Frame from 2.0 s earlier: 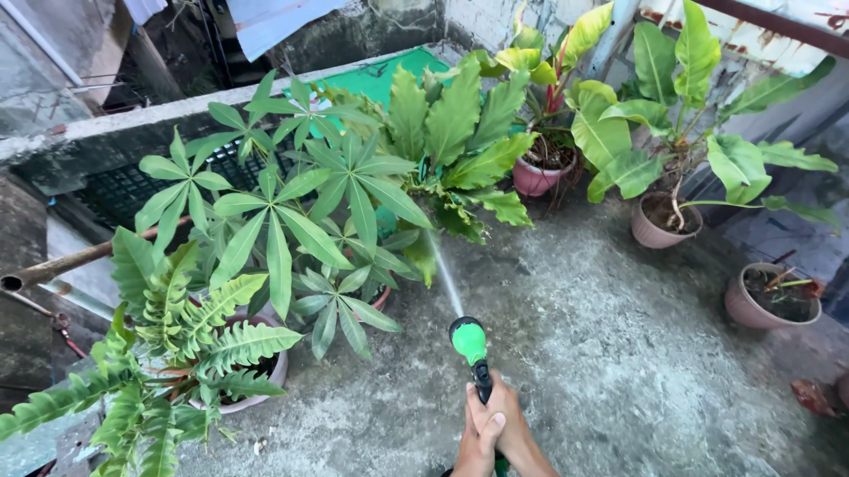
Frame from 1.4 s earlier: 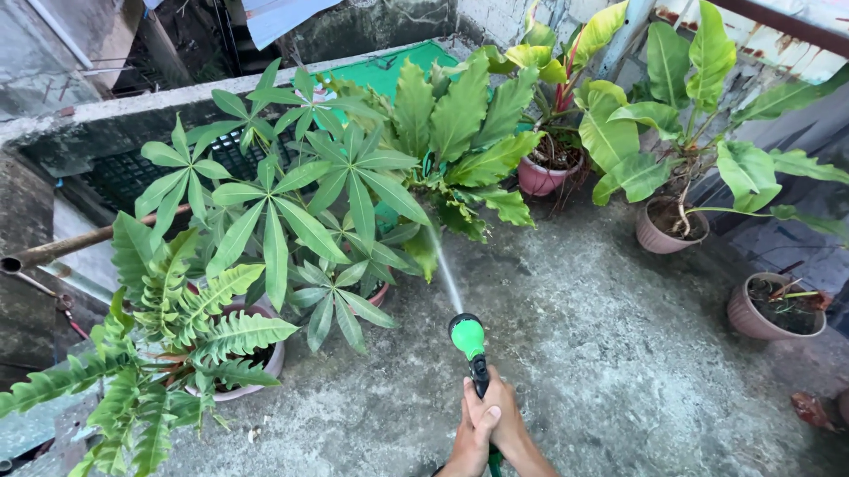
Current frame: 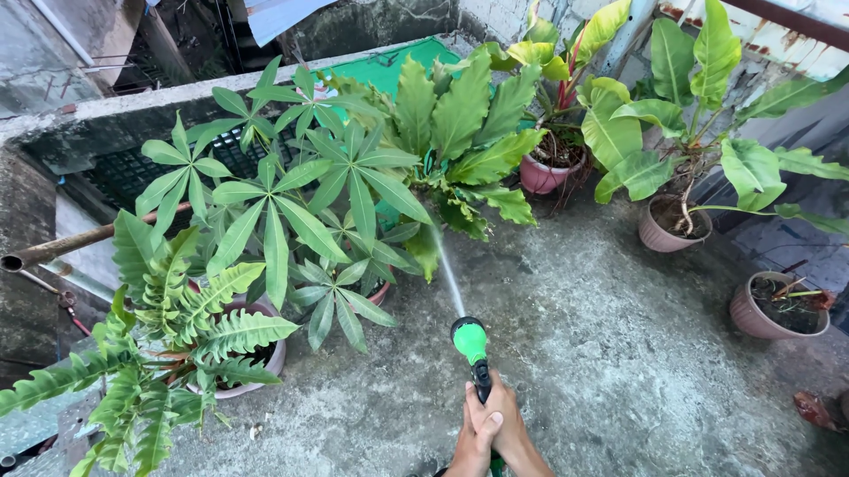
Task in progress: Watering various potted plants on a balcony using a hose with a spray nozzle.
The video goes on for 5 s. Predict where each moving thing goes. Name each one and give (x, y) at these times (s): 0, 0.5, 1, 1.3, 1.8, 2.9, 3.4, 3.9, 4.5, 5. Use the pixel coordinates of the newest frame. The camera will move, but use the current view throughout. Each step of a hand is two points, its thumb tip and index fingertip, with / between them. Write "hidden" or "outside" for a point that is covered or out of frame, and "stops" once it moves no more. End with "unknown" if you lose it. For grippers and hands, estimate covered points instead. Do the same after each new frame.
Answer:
green and black spray nozzle with garden hose: (475, 356) (476, 356) (477, 356) (477, 355) (471, 352) (485, 354) (487, 358) (494, 363) (504, 372) (510, 373)
left hand: (494, 415)/(470, 385) (497, 415)/(471, 385) (498, 415)/(471, 386) (497, 413)/(472, 384) (494, 410)/(470, 383) (507, 414)/(478, 385) (509, 419)/(481, 390) (519, 424)/(486, 393) (535, 435)/(496, 402) (542, 437)/(502, 404)
right hand: (469, 386)/(482, 387) (471, 386)/(483, 387) (473, 385)/(485, 387) (472, 385)/(485, 387) (468, 382)/(481, 383) (481, 383)/(493, 382) (483, 388)/(495, 389) (491, 393)/(502, 393) (503, 403)/(513, 398) (509, 405)/(519, 403)

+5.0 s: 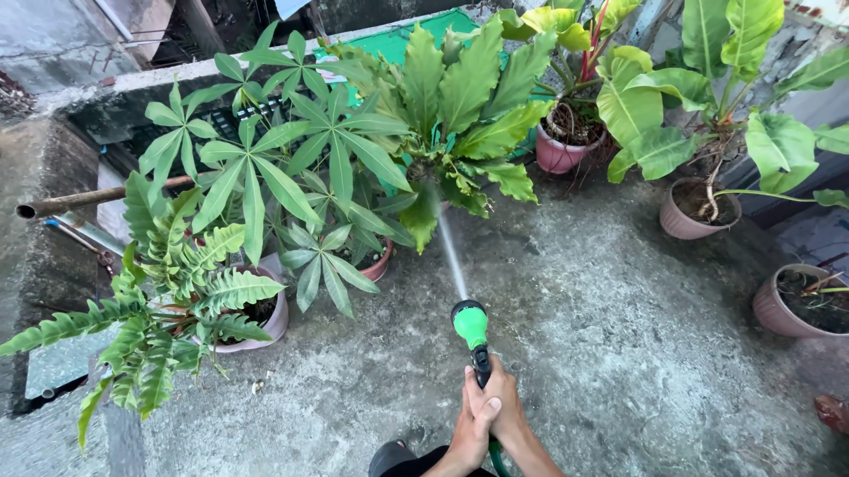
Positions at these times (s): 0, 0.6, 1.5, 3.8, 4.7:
green and black spray nozzle with garden hose: (475, 339) (479, 344) (425, 361) (194, 358) (221, 382)
left hand: (494, 401)/(467, 370) (498, 407)/(469, 374) (453, 417)/(425, 394) outside (187, 437)/(214, 411)
right hand: (469, 370)/(481, 369) (472, 374)/(486, 373) (426, 394)/(442, 392) (171, 382)/(193, 384) (206, 406)/(224, 410)

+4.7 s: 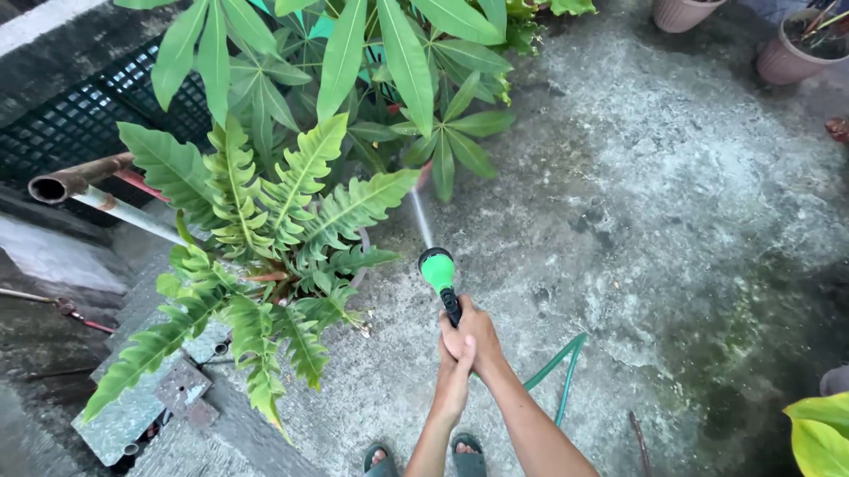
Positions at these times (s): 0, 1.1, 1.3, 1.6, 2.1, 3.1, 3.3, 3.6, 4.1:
green and black spray nozzle with garden hose: (442, 282) (437, 267) (453, 270) (473, 273) (441, 363) (323, 469) outside outside (321, 464)
right hand: (443, 311)/(458, 309) (444, 298)/(455, 288) (458, 301)/(470, 291) (479, 304)/(489, 299) (453, 395)/(460, 376) outside outside outside outside

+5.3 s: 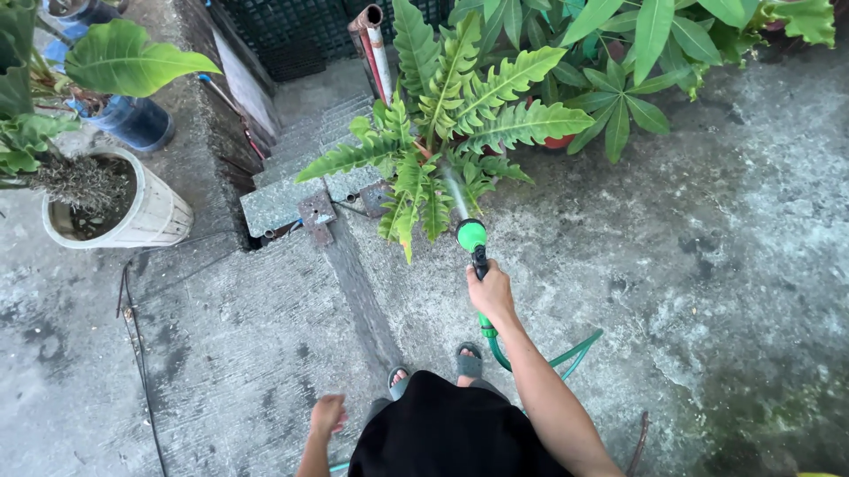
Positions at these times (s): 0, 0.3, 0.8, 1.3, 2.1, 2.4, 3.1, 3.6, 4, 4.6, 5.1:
green and black spray nozzle with garden hose: (475, 245) (477, 242) (458, 242) (399, 237) (411, 235) (412, 224) (463, 192) (466, 180) (464, 179) (444, 209) (451, 259)
left hand: (346, 390)/(348, 395) (332, 388)/(340, 395) (393, 302)/(400, 310) (372, 258)/(406, 273) (395, 273)/(409, 270) (403, 262)/(415, 261) (466, 216)/(459, 216) (454, 228)/(465, 243) (426, 260)/(436, 269) (281, 359)/(303, 356) (200, 418)/(231, 409)
right hand: (469, 266)/(480, 271) (471, 263)/(482, 267) (449, 261)/(461, 265) (383, 259)/(399, 263) (396, 252)/(408, 262) (399, 241)/(412, 250) (454, 209)/(466, 218) (462, 194)/(473, 200) (460, 194)/(470, 198) (435, 226)/(447, 231) (440, 280)/(447, 286)

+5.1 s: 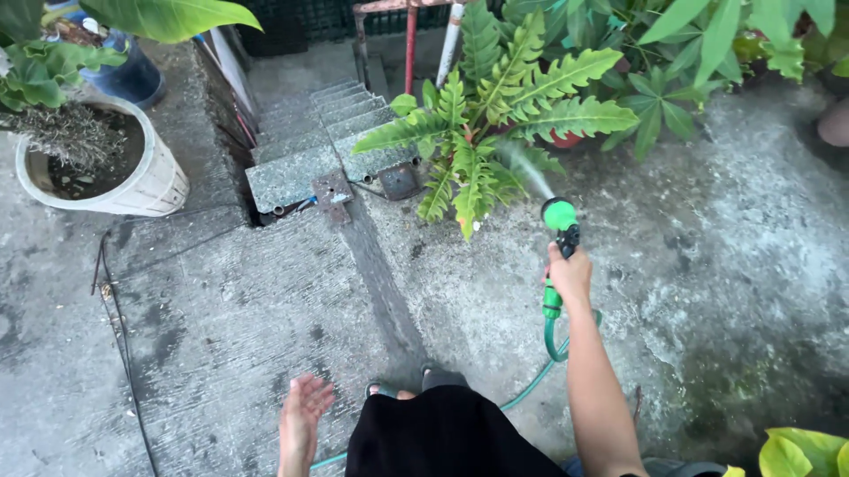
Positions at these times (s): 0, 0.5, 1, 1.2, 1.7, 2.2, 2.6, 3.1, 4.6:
green and black spray nozzle with garden hose: (562, 225) (606, 273) (552, 338) (549, 364) (549, 443) (537, 458) outside (565, 414) (745, 229)
left hand: (294, 381)/(315, 374) (368, 370)/(382, 368) (372, 367)/(385, 368) (350, 366)/(362, 369) (355, 361)/(366, 365) (394, 373)/(394, 382) (579, 411)/(582, 406) (592, 370)/(599, 380) (494, 224)/(500, 237)
right hand: (551, 244)/(553, 251) (584, 299)/(587, 313) (535, 365)/(538, 370) (523, 386)/(531, 390) (507, 458)/(518, 453) outside outside (526, 442)/(540, 420) (733, 261)/(729, 289)

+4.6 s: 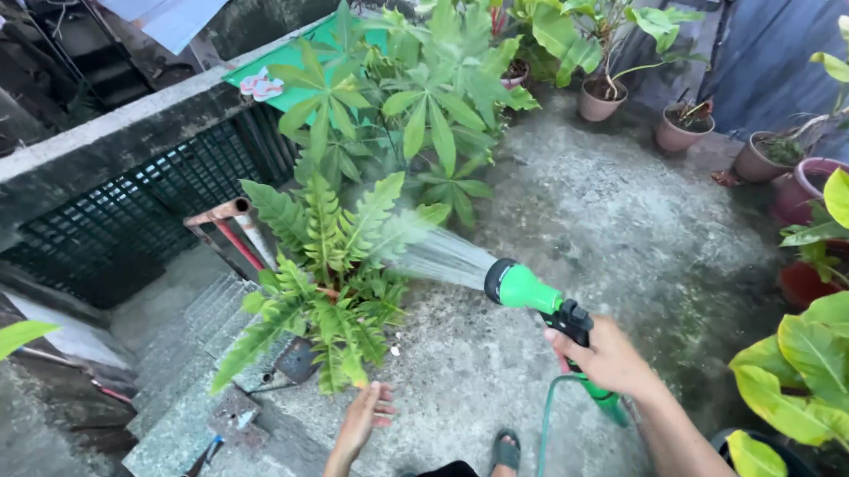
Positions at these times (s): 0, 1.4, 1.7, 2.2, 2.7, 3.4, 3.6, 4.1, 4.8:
green and black spray nozzle with garden hose: (540, 298) (730, 54) (721, 63) (827, 108) outside outside outside outside outside
left hand: (375, 385)/(390, 388) (469, 272)/(477, 276) (475, 259)/(481, 265) (495, 271)/(499, 277) (535, 278)/(536, 287) (580, 324)/(580, 332) (575, 325)/(575, 333) (519, 383)/(519, 388) outside
right hand: (549, 332)/(566, 355) (705, 78)/(698, 90) (698, 87)/(697, 100) (792, 125)/(789, 138) outside outside outside outside outside

